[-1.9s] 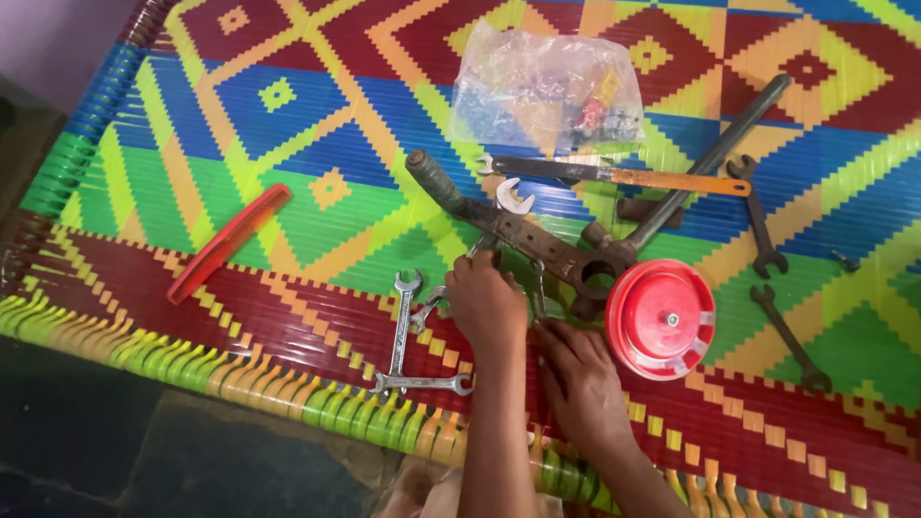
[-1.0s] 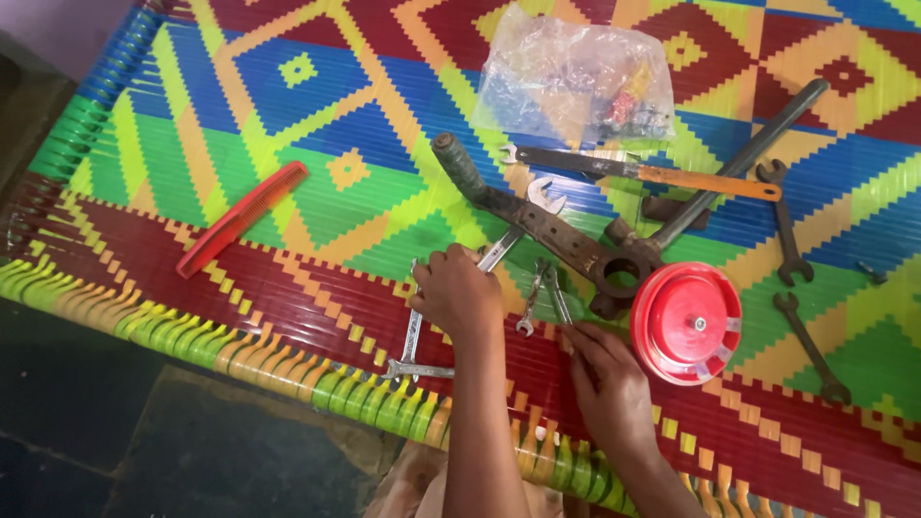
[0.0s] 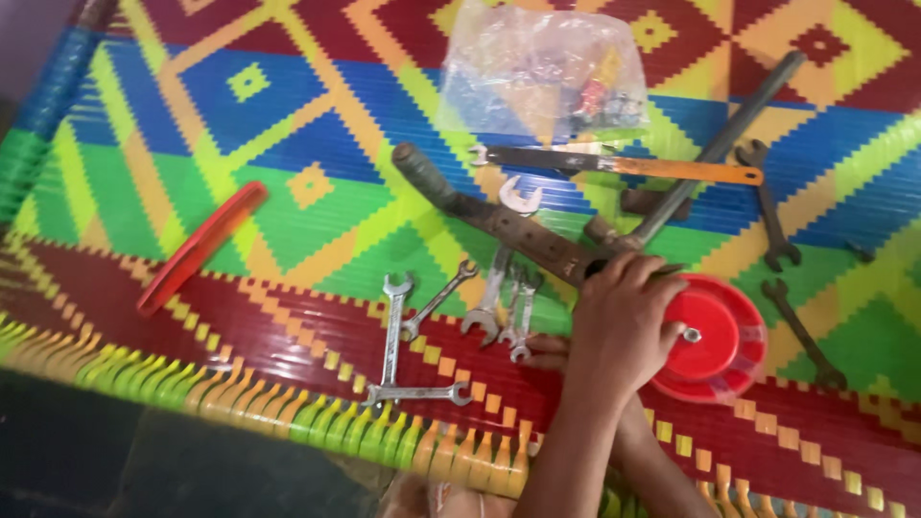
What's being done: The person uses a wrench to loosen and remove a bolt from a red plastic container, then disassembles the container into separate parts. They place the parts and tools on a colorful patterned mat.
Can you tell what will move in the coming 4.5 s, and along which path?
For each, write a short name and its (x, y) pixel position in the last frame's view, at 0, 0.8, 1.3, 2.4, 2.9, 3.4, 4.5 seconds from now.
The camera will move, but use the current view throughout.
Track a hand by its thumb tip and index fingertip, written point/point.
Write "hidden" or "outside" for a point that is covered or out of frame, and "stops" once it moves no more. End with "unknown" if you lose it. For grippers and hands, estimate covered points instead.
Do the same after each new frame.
red round plastic container: (705, 337) (705, 337) (705, 337) (749, 342) (731, 326) (729, 328) (727, 289)
dark open-ended wrench: (802, 334) (802, 334) (807, 325) (817, 306) (817, 306) (804, 329) (876, 318)
left hand: (685, 329)/(679, 278) (650, 276)/(650, 259) (687, 299)/(681, 266) (681, 356)/(656, 350) (690, 339)/(669, 312) (709, 336)/(683, 282) (736, 295)/(711, 270)
right hand: (563, 367)/(539, 343) (832, 330)/(847, 305) (812, 340)/(825, 320) (812, 329)/(825, 318) (815, 325)/(818, 315) (816, 345)/(828, 348) (876, 351)/(883, 339)

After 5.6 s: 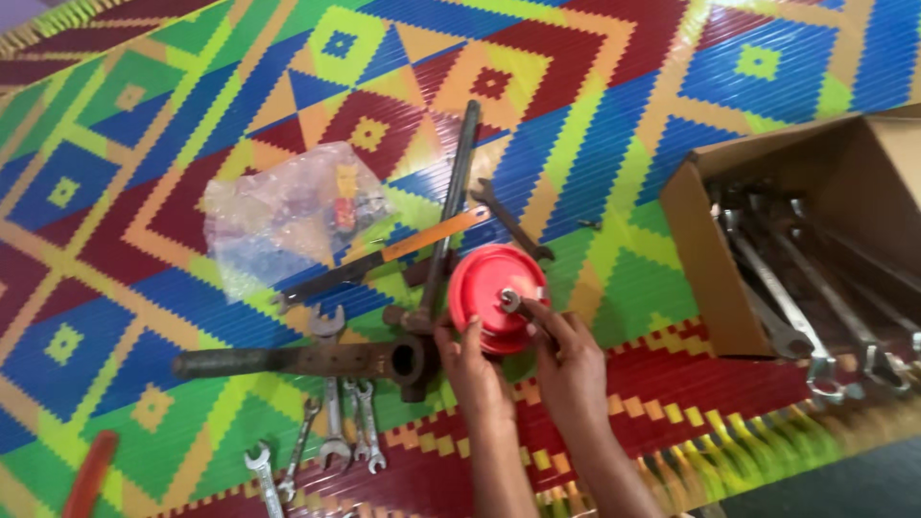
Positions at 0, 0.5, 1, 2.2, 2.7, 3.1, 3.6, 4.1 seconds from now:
red round plastic container: (498, 298) (481, 303) (490, 307) (505, 353) (478, 309) (521, 323) (562, 334) (567, 333)
dark open-ended wrench: (532, 317) (531, 320) (535, 317) (552, 341) (571, 314) (629, 285) hidden hidden
left hand: (473, 317)/(455, 304) (452, 319)/(438, 302) (452, 320)/(448, 303) (483, 337)/(474, 317) (447, 321)/(437, 305) (498, 320)/(487, 305) (533, 321)/(529, 313) (534, 325)/(531, 318)
right hand: (532, 330)/(528, 300) (528, 333)/(522, 302) (533, 328)/(525, 300) (569, 361)/(537, 338) (553, 318)/(549, 291) (641, 310)/(617, 275) (873, 314)/(871, 278) (795, 352)/(847, 313)

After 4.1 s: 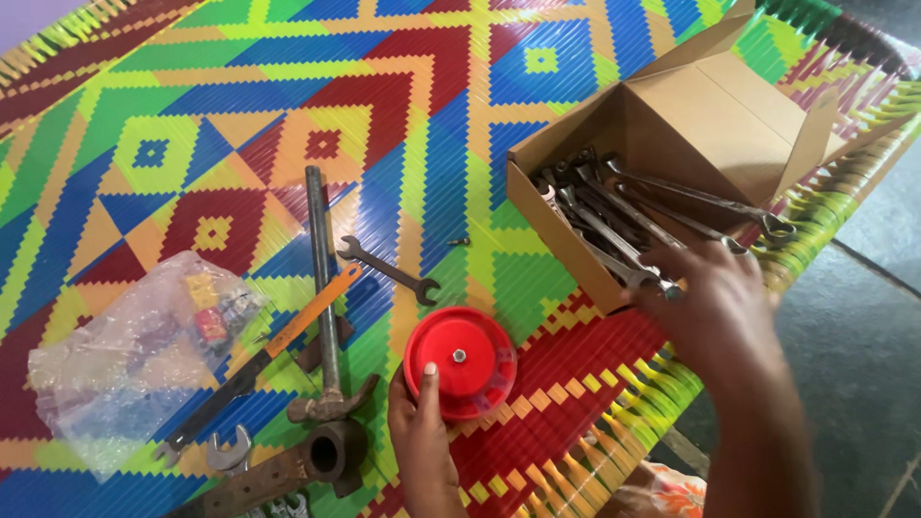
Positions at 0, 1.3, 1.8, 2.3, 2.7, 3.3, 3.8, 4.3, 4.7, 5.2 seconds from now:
red round plastic container: (460, 361) (453, 363) (453, 363) (453, 363) (453, 363) (448, 362) (446, 373) (431, 388) (349, 388) (354, 386)
matte silver open-ended wrench: (616, 266) (489, 314) (395, 370) (416, 349) (421, 338) (498, 306) (499, 311) (479, 327) (471, 321) (421, 358)
left hand: (425, 369)/(425, 362) (407, 370)/(386, 355) (341, 417)/(347, 364) (362, 397)/(375, 362) (377, 382)/(384, 353) (412, 379)/(407, 369) (400, 378)/(392, 375) (412, 378)/(412, 368) (337, 419)/(338, 396) (327, 426)/(329, 390)
right hand: (627, 299)/(647, 254) (564, 296)/(544, 303) (455, 335)/(448, 349) (482, 301)/(462, 306) (457, 332)/(430, 316) (489, 305)/(501, 309) (493, 316)/(497, 326) (468, 327)/(467, 344) (467, 326)/(454, 335) (423, 375)/(406, 345)

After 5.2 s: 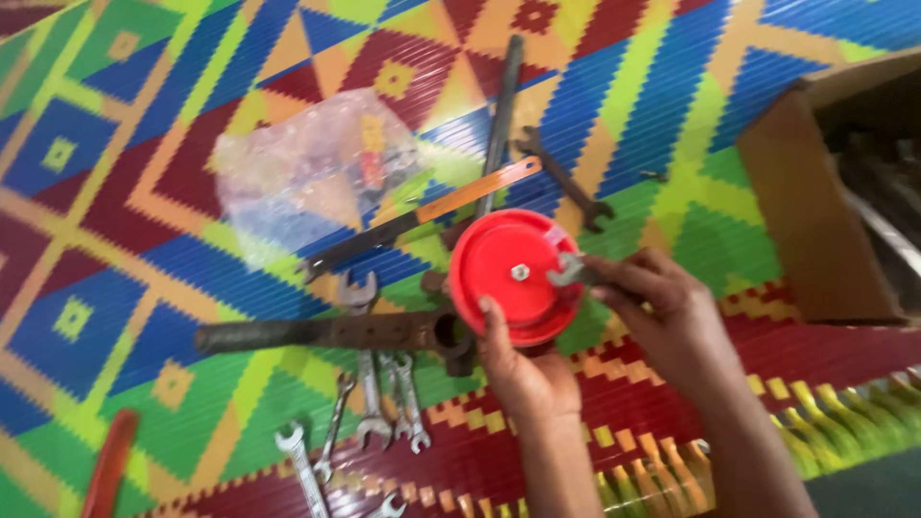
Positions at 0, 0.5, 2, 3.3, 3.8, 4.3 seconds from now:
red round plastic container: (515, 278) (553, 283) (529, 295) (525, 314) (517, 309) (488, 282)
matte silver open-ended wrench: (597, 276) (615, 286) (585, 297) (612, 318) (621, 295) (598, 252)
left hand: (481, 306)/(482, 272) (504, 293)/(513, 267) (481, 300)/(493, 281) (472, 319)/(502, 275) (514, 298)/(495, 283) (470, 295)/(447, 276)
right hand: (596, 294)/(589, 256) (617, 306)/(602, 272) (569, 304)/(593, 292) (604, 321)/(603, 335) (604, 299)/(591, 287) (603, 287)/(609, 240)

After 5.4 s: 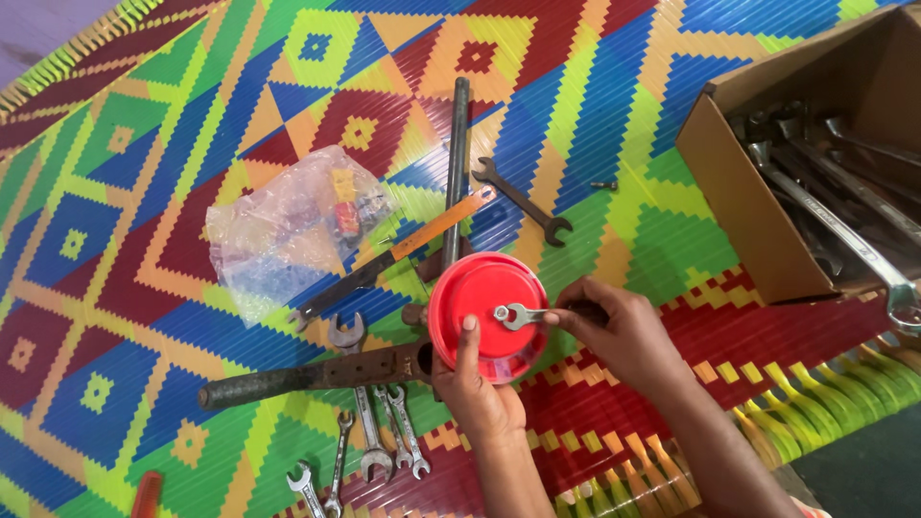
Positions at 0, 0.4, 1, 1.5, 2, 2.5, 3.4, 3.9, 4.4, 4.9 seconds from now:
red round plastic container: (489, 317) (479, 315) (480, 319) (482, 319) (482, 318) (510, 318) (515, 318) (523, 324) (498, 322) (495, 306)
matte silver open-ended wrench: (548, 315) (541, 321) (611, 268) (586, 283) (565, 305) (572, 309) (570, 313) (577, 318) (556, 324) (545, 324)
left hand: (467, 320)/(454, 306) (461, 322)/(447, 308) (458, 326)/(445, 312) (458, 324)/(446, 311) (458, 325)/(448, 310) (490, 316)/(481, 302) (485, 318)/(491, 299) (503, 326)/(502, 304) (485, 325)/(475, 302) (516, 310)/(519, 308)
right hand: (550, 317)/(563, 309) (536, 324)/(549, 322) (611, 278)/(593, 276) (580, 294)/(567, 287) (568, 307)/(565, 300) (570, 312)/(580, 301) (557, 329)/(578, 310) (560, 333)/(582, 311) (535, 332)/(566, 323) (536, 321)/(544, 332)

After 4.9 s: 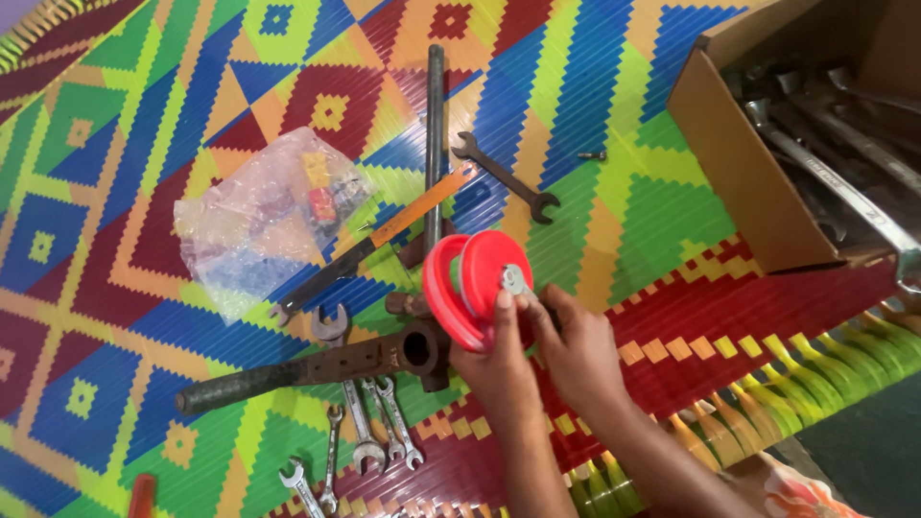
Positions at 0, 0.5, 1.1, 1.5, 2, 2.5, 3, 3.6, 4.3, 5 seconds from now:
red round plastic container: (479, 288) (476, 295) (513, 304) (506, 292) (474, 281) (493, 268) (477, 273) (466, 278) (491, 262) (468, 302)
matte silver open-ended wrench: (534, 304) (540, 303) (580, 297) (599, 271) (547, 311) (544, 295) (553, 281) (534, 289) (539, 285) (544, 295)
left hand: (501, 292)/(505, 289) (477, 300)/(475, 294) (500, 306)/(504, 305) (494, 292)/(494, 279) (475, 298)/(479, 284) (516, 293)/(510, 283) (488, 294)/(481, 281) (476, 299)/(469, 283) (533, 289)/(528, 287) (453, 314)/(434, 298)
right hand: (523, 301)/(533, 312) (516, 305)/(553, 318) (560, 316)/(592, 296) (569, 273)/(600, 275) (531, 313)/(555, 326) (543, 299)/(548, 324) (545, 290)/(555, 274) (529, 296)/(541, 281) (542, 295)/(548, 281) (543, 305)/(544, 288)

